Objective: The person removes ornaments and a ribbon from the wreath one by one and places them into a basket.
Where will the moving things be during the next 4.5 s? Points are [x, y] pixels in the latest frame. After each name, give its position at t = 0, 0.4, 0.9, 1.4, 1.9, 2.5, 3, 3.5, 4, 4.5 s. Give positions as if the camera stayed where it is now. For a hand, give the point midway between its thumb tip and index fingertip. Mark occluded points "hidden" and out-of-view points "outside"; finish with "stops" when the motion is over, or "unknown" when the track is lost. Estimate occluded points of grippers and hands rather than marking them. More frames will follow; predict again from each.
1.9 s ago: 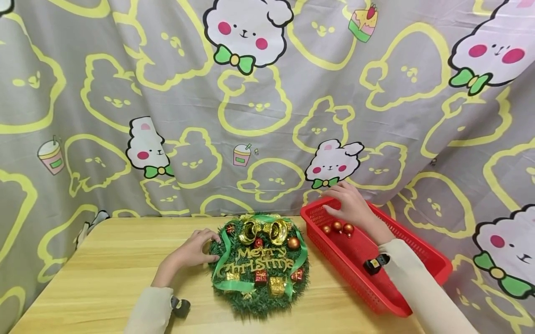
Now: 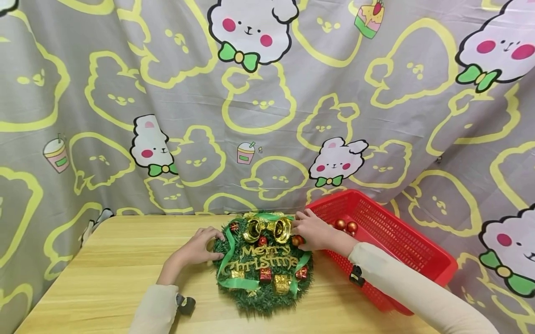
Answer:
orange-gold ball ornament: [297, 240] [297, 241] [297, 241] [295, 241] [294, 237] [294, 227] [297, 219] [313, 205] [335, 196] [347, 199]
right hand: [296, 244] [296, 247] [297, 245] [295, 245] [292, 241] [291, 232] [295, 223] [313, 208] [336, 198] [350, 201]

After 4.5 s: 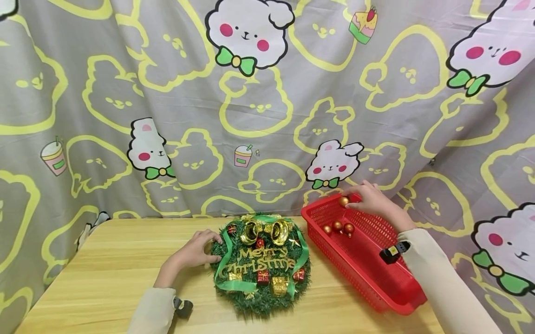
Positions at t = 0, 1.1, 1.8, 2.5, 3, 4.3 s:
orange-gold ball ornament: [344, 201] [342, 222] [339, 225] [338, 228] stops
right hand: [346, 203] [343, 223] [338, 227] [338, 228] [336, 230] [334, 211]

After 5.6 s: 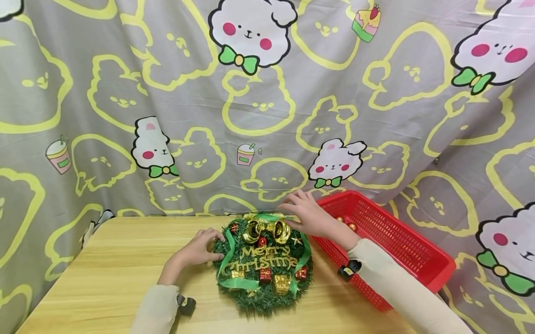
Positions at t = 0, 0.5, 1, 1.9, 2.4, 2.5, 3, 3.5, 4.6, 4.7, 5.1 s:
right hand: [281, 218] [267, 237] [265, 245] [263, 247] [261, 245] [261, 245] [261, 246] [260, 243] [265, 244] [265, 245] [264, 248]

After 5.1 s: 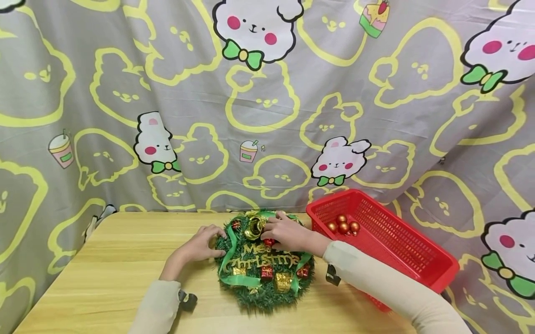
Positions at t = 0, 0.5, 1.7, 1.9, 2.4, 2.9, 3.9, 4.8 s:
shiny red ball ornament: [269, 241] [270, 239] [278, 220] [282, 215] [299, 207] [322, 199] [341, 203] [335, 211]
right hand: [266, 246] [266, 245] [275, 224] [279, 220] [297, 211] [319, 202] [342, 205] [337, 213]

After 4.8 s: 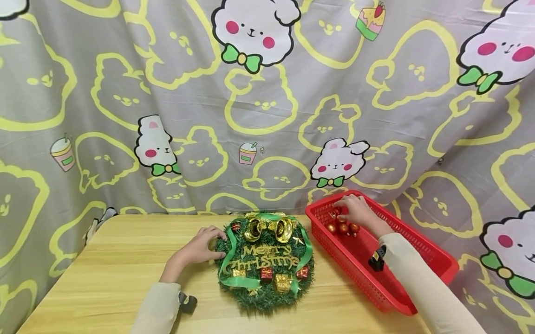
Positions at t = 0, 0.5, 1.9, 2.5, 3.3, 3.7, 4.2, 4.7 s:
shiny red ball ornament: [334, 212] [335, 217] [338, 221] [339, 222] [338, 224] stops
right hand: [337, 214] [336, 218] [338, 223] [338, 225] [337, 226] [336, 223] [338, 215] [326, 201]

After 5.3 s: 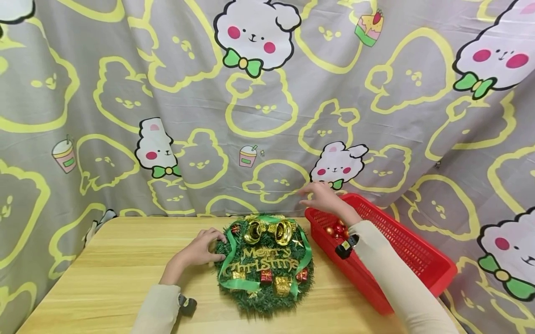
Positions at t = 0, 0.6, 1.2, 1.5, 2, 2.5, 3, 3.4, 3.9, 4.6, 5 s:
green satin ribbon: [270, 220] [270, 220] [270, 220] [270, 220] [269, 219] [269, 219] [269, 217] [272, 216] [277, 212] [281, 205] [282, 213]
right hand: [299, 200] [285, 208] [286, 219] [289, 222] [291, 223] [291, 220] [287, 216] [289, 210] [298, 207] [309, 200] [318, 195]

